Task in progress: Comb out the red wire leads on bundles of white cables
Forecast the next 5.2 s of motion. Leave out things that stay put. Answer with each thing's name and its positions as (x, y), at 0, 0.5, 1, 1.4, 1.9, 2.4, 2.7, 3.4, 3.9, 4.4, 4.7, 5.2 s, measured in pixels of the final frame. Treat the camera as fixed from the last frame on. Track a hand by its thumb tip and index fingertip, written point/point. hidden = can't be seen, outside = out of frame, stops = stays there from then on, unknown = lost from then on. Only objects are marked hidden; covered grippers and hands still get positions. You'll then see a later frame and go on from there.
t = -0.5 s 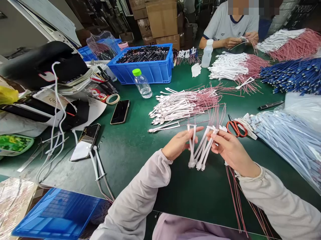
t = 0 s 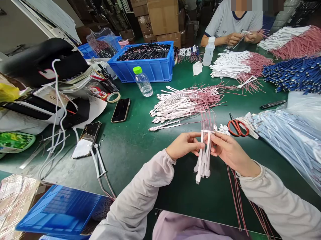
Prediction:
bundle of white cables with red leads: (205, 148) (202, 153) (199, 152) (201, 156) (200, 160) (193, 174) (193, 173) (226, 138) (209, 150) (205, 155) stops
left hand: (210, 146)/(208, 136) (206, 142)/(201, 141) (201, 141)/(199, 136) (201, 148)/(203, 141) (200, 139)/(202, 146) (178, 124)/(186, 135) (178, 123)/(186, 133) (213, 136)/(223, 144) (214, 143)/(215, 146) (196, 127)/(201, 122) (198, 128)/(202, 123) (195, 128)/(203, 122)
right hand: (210, 135)/(206, 139) (204, 143)/(199, 146) (198, 156)/(202, 163) (200, 152)/(199, 154) (197, 154)/(200, 156) (189, 170)/(193, 171) (189, 171)/(194, 172) (216, 141)/(215, 142) (210, 153)/(205, 156) (205, 156)/(202, 166) (205, 155)/(202, 166) (207, 155)/(204, 164)

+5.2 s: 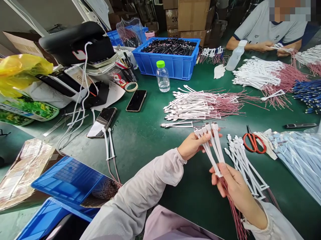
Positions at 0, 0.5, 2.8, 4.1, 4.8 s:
bundle of white cables with red leads: (217, 163) (219, 163) (253, 184) hidden hidden
bundle of white cables with red leads: hidden hidden (188, 124) (217, 155) (224, 160)
left hand: (213, 135)/(220, 129) (212, 135)/(221, 128) (189, 127)/(187, 125) (221, 143)/(217, 144) (222, 145)/(217, 146)
right hand: (218, 164)/(212, 172) (220, 164)/(214, 171) (262, 180)/(259, 176) (232, 144)/(232, 153) (226, 150)/(226, 155)

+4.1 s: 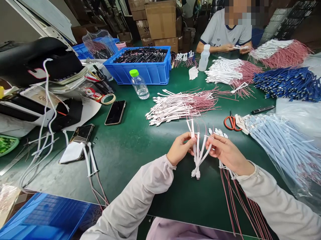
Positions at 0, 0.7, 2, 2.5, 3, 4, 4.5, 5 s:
bundle of white cables with red leads: (199, 150) (205, 153) hidden (201, 143) (194, 154) (195, 160) stops
right hand: (209, 137)/(211, 145) (205, 143)/(207, 148) unknown

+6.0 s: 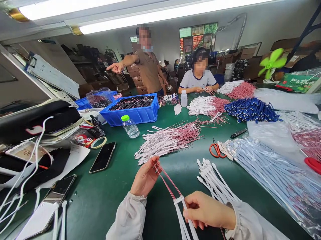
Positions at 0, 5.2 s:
bundle of white cables with red leads: (182, 212) (182, 197)
left hand: (152, 159)/(154, 157) (185, 180)/(182, 180)
right hand: (186, 217)/(191, 221) (253, 185)/(243, 178)

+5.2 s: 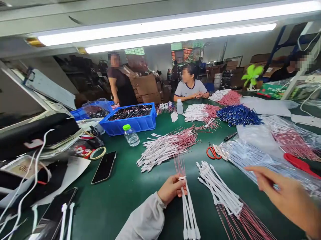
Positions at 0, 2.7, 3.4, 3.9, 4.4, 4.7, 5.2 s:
bundle of white cables with red leads: (186, 197) (192, 184) (193, 199) (193, 210) (193, 209) (200, 203) (198, 197)
left hand: (187, 181)/(184, 182) (188, 180)/(188, 177) unknown

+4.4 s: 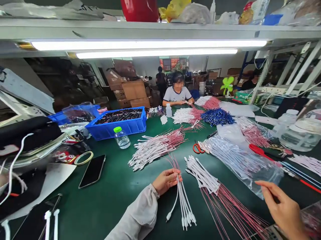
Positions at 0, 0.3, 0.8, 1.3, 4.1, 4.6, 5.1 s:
bundle of white cables with red leads: (182, 191) (186, 182) (185, 178) (185, 184) hidden (185, 167) (183, 171)
left hand: (178, 173)/(179, 171) (182, 170)/(184, 167) (183, 166)/(183, 165) (181, 161)/(184, 167) unknown
right hand: (261, 187)/(256, 182) (190, 173)/(190, 176) (183, 169)/(185, 173) (182, 176)/(184, 181) unknown

